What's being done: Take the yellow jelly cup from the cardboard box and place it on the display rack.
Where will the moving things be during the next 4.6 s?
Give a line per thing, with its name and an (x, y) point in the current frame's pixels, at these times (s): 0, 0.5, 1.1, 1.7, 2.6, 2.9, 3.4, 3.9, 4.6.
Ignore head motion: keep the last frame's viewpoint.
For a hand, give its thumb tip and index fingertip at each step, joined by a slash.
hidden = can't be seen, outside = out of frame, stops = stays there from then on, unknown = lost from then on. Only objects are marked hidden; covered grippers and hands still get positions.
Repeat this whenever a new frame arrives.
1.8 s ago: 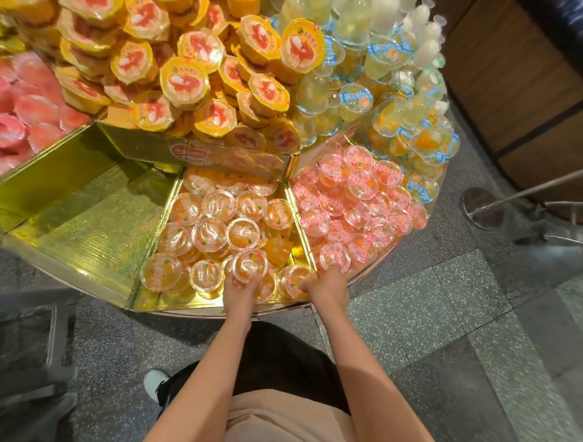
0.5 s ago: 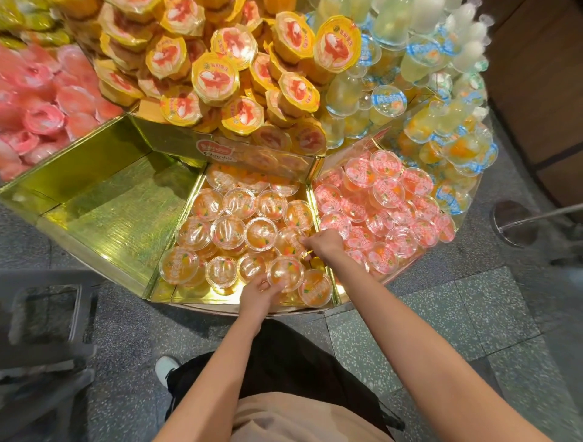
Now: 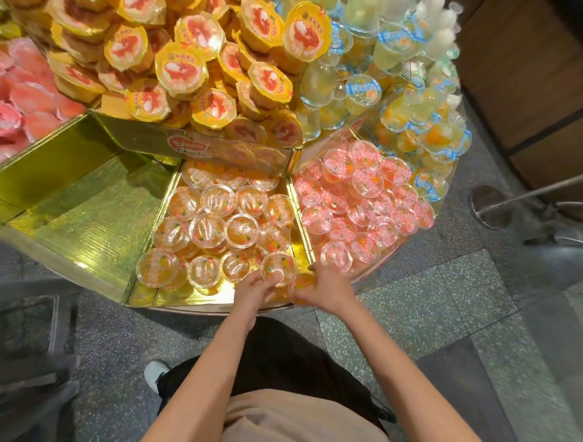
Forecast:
yellow jelly cup: (279, 268) (295, 257) (294, 256) (293, 255) (298, 256) stops
left hand: (281, 277)/(272, 271) (303, 267)/(291, 268) (296, 262)/(279, 261) (260, 244)/(268, 258) (251, 262)/(254, 267) (140, 288)/(145, 279) outside outside outside
right hand: (286, 292)/(310, 268) (290, 291)/(323, 278) (285, 286)/(326, 265) (279, 266)/(303, 233) (256, 250)/(255, 232) (161, 257)/(160, 254) outside outside outside

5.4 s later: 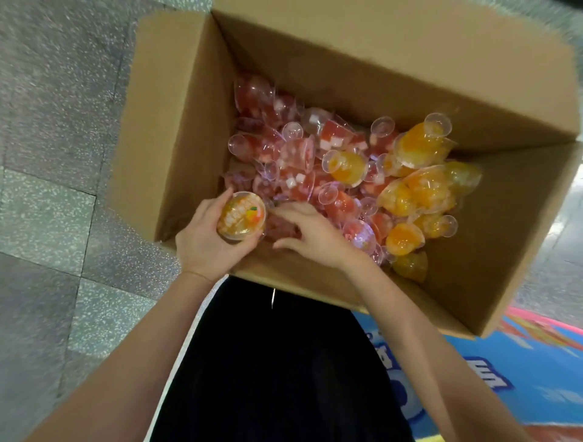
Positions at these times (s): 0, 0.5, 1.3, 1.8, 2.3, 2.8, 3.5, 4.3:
yellow jelly cup: (241, 216) (239, 217) (259, 244) outside outside outside outside outside
yellow jelly cup: (346, 167) (339, 163) (327, 292) outside outside outside outside outside
left hand: (262, 230)/(232, 186) (260, 228)/(220, 186) (274, 266)/(253, 218) outside/(374, 408) outside outside outside outside
right hand: (273, 241)/(273, 206) (336, 169)/(350, 143) (360, 288)/(325, 266) outside outside outside outside outside

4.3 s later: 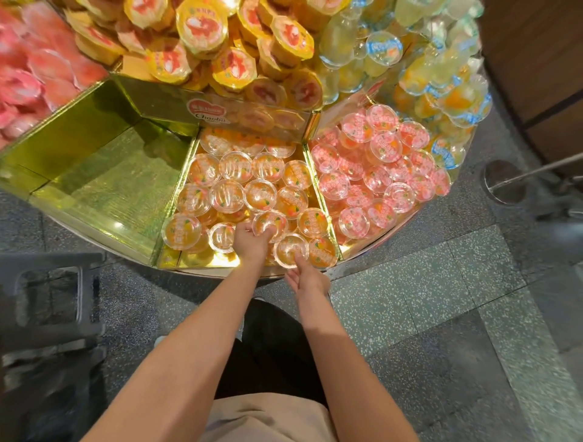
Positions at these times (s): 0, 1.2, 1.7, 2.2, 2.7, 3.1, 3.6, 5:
left hand: (275, 227)/(255, 229) (12, 283)/(20, 271) outside outside outside outside outside outside
right hand: (290, 254)/(292, 263) (60, 270)/(81, 263) outside outside outside outside outside outside

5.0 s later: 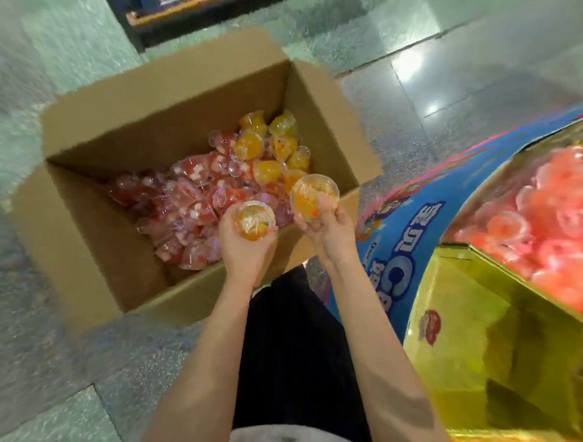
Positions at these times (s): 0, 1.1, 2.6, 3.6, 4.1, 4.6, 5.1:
yellow jelly cup: (253, 221) outside outside hidden hidden hidden hidden
yellow jelly cup: (314, 196) outside outside outside outside outside hidden
left hand: (274, 228)/(241, 206) outside outside outside outside outside outside
right hand: (315, 203)/(315, 200) outside outside outside outside outside outside

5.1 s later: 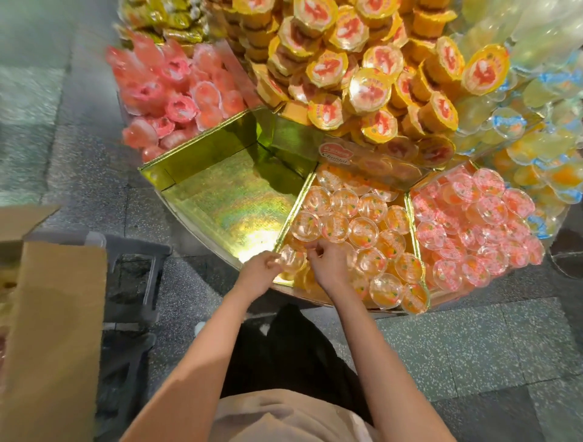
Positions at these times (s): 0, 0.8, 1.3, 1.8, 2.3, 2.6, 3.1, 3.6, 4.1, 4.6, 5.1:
yellow jelly cup: hidden (1, 311) (1, 311) (0, 317) outside outside outside outside (25, 272) (241, 252) (284, 268)
yellow jelly cup: hidden (37, 286) (37, 286) (37, 286) (37, 286) (37, 286) (46, 285) outside (41, 227) (294, 229) (322, 243)
left hand: (281, 265)/(280, 257) outside outside outside outside outside outside outside (52, 279)/(3, 275) (258, 266)/(233, 231) (298, 277)/(272, 249)
right hand: (312, 251)/(304, 248) outside outside (15, 306)/outside outside (10, 336)/outside (27, 268)/(55, 268) outside (24, 258)/(40, 209) (277, 248)/(301, 212) (307, 259)/(329, 228)

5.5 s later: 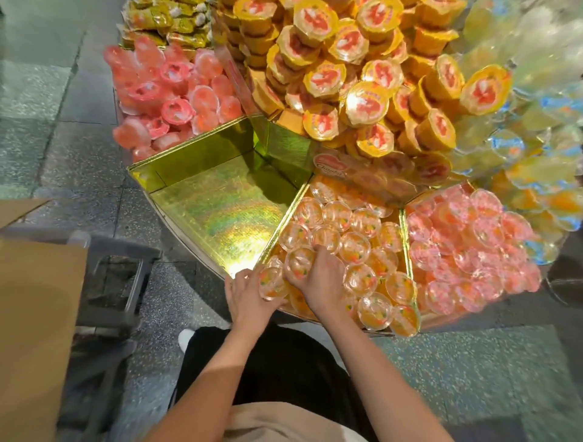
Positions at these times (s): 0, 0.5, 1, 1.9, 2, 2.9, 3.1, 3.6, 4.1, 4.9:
yellow jelly cup: (19, 274) (19, 274) (19, 274) (19, 274) (19, 274) (19, 274) (19, 274) (27, 276) (35, 278) outside
left hand: (288, 295)/(261, 260) (281, 297)/(257, 262) (284, 303)/(251, 260) (61, 300)/(61, 289) (19, 313)/(17, 303) outside outside outside outside outside
right hand: (283, 273)/(313, 245) (276, 269)/(292, 241) (276, 267)/(290, 241) (73, 258)/(78, 254) (33, 268)/(36, 264) outside outside outside (31, 274)/(32, 277) outside

